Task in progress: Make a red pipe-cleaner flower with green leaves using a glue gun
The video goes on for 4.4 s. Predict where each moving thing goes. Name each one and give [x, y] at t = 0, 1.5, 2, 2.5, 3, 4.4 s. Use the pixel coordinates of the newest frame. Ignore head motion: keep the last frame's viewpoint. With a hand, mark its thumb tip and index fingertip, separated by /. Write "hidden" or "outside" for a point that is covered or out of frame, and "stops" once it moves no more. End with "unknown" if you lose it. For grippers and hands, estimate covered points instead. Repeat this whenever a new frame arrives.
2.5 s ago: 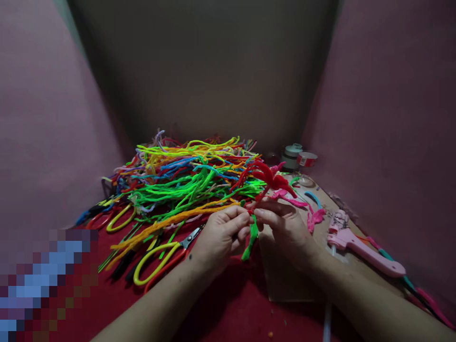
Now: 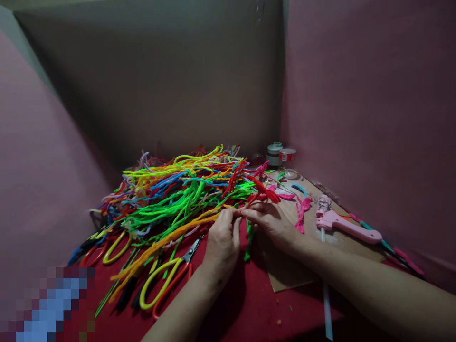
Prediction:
red pipe-cleaner flower: [261, 192] [259, 187] [253, 185] [254, 184] [258, 186] [254, 182]
left hand: [240, 219]/[245, 218] [244, 220]/[246, 222] [241, 216]/[243, 223] [243, 217]/[246, 228] [243, 219]/[247, 220] [244, 220]/[248, 225]
right hand: [242, 213]/[241, 218] [242, 213]/[240, 219] [242, 218]/[239, 222] [244, 217]/[244, 215] [244, 213]/[243, 214] [246, 217]/[241, 208]

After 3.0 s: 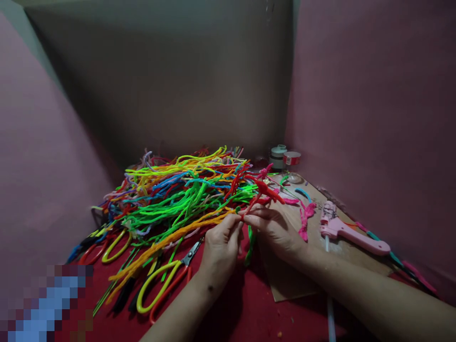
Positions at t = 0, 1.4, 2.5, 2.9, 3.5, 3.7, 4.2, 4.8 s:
red pipe-cleaner flower: [262, 190] [259, 186] [263, 187] [263, 186] [263, 189] [261, 184] [258, 181] [261, 187]
left hand: [245, 223]/[249, 224] [247, 225]/[251, 230] [248, 221]/[251, 237] [247, 218]/[250, 234] [246, 225]/[250, 226] [245, 221]/[247, 224] [247, 224]/[250, 219] [241, 225]/[246, 222]
right hand: [247, 217]/[245, 218] [249, 222]/[244, 213] [248, 224]/[251, 226] [249, 220]/[249, 222] [245, 217]/[245, 220] [247, 216]/[244, 219] [248, 221]/[247, 220] [245, 221]/[241, 218]

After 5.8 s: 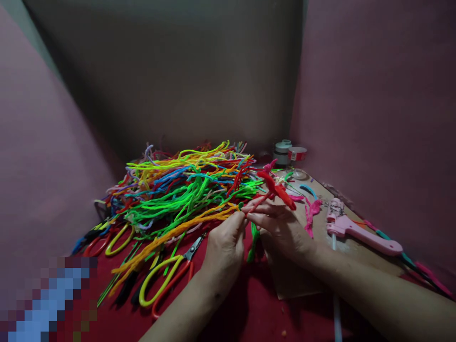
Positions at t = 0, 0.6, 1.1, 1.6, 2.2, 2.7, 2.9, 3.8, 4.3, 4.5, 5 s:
red pipe-cleaner flower: [273, 190] [268, 184] [266, 183] [261, 181] [260, 181] [261, 188] [262, 188] [262, 180] stops
left hand: [247, 224]/[254, 227] [253, 223]/[248, 238] [251, 220]/[252, 234] [249, 219]/[252, 227] [248, 218]/[250, 226] [253, 222]/[257, 234] [257, 222]/[259, 241] [249, 219]/[248, 225] [248, 226]/[253, 235] [248, 225]/[253, 231] [251, 221]/[253, 229]
right hand: [248, 217]/[245, 211] [252, 221]/[247, 213] [250, 215]/[247, 212] [249, 212]/[244, 214] [249, 217]/[247, 214] [247, 219]/[242, 218] [248, 220]/[245, 217] [246, 222]/[244, 220] [251, 223]/[247, 220] [252, 222]/[247, 217] [250, 214]/[249, 212]

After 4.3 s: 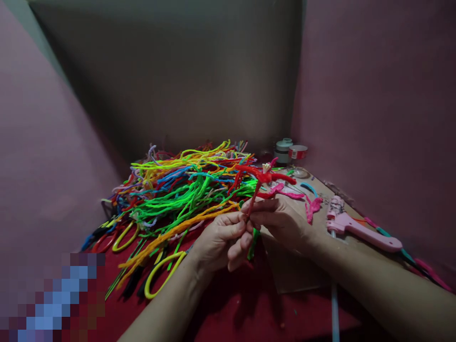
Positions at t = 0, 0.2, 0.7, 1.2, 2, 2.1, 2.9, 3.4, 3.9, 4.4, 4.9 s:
red pipe-cleaner flower: [261, 179] [261, 177] [262, 177] [263, 174] [278, 161] [276, 162] [262, 173] [263, 171] [258, 184] [256, 199] [260, 176]
green pipe-cleaner leaf: [254, 239] [254, 239] [254, 239] [254, 239] [254, 211] [248, 198] [248, 188] [226, 191] [231, 197] [233, 186] [234, 186]
left hand: [249, 222]/[253, 230] [248, 221]/[253, 227] [252, 218]/[253, 225] [250, 220]/[256, 228] [252, 229]/[247, 237] [250, 221]/[245, 228] [247, 222]/[251, 225] [243, 215]/[244, 217] [250, 219]/[245, 225] [249, 224]/[251, 218] [250, 216]/[249, 216]
right hand: [251, 219]/[247, 216] [252, 218]/[247, 213] [250, 211]/[249, 209] [252, 214]/[249, 216] [265, 192]/[265, 193] [263, 197]/[263, 197] [257, 213]/[251, 212] [255, 210]/[252, 210] [250, 219]/[252, 217] [250, 222]/[257, 229] [251, 215]/[252, 214]

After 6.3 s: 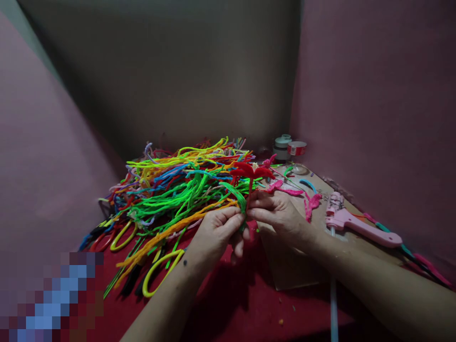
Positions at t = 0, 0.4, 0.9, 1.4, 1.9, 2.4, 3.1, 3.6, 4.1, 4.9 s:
red pipe-cleaner flower: [252, 175] [251, 171] [257, 172] [257, 170] [250, 168] [254, 171] [257, 170] [273, 182] [280, 196] [258, 178]
green pipe-cleaner leaf: [234, 192] [239, 191] [247, 182] [260, 186] [260, 192] [256, 190] [259, 186] [280, 204] [305, 234] [286, 220]
left hand: [247, 215]/[250, 233] [247, 219]/[252, 234] [251, 215]/[251, 220] [248, 217]/[246, 232] [245, 218]/[251, 230] [246, 217]/[249, 221] [249, 216]/[249, 232] [255, 232]/[251, 243] [253, 247]/[254, 250] [249, 225]/[254, 223]
right hand: [248, 212]/[239, 209] [249, 215]/[244, 210] [248, 212]/[245, 204] [249, 218]/[243, 205] [249, 214]/[242, 210] [248, 213]/[241, 206] [249, 212]/[242, 205] [259, 223]/[248, 205] unknown

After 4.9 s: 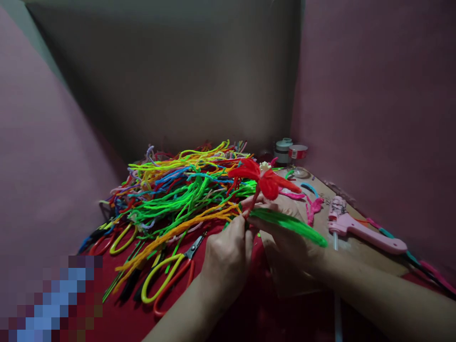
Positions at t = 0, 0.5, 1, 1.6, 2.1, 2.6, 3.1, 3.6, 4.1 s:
red pipe-cleaner flower: [260, 181] [270, 185] [272, 186] [263, 188] [270, 197] [267, 180] [269, 178] [272, 187] [264, 182]
green pipe-cleaner leaf: [289, 224] [276, 231] [260, 229] [223, 220] [226, 213] [233, 184] [242, 183] [275, 211] [280, 207]
left hand: [251, 230]/[255, 227] [258, 237]/[248, 257] [261, 238]/[256, 258] [251, 225]/[246, 242] [259, 254]/[250, 267] [249, 225]/[249, 224] [242, 223]/[246, 227] [260, 242]/[258, 252] [245, 223]/[246, 240]
right hand: [254, 210]/[256, 207] [257, 229]/[255, 229] [255, 230]/[263, 226] [253, 234]/[250, 224] [260, 248]/[256, 245] [252, 215]/[254, 216] [249, 224]/[245, 216] [258, 241]/[252, 226] [247, 221]/[250, 215]

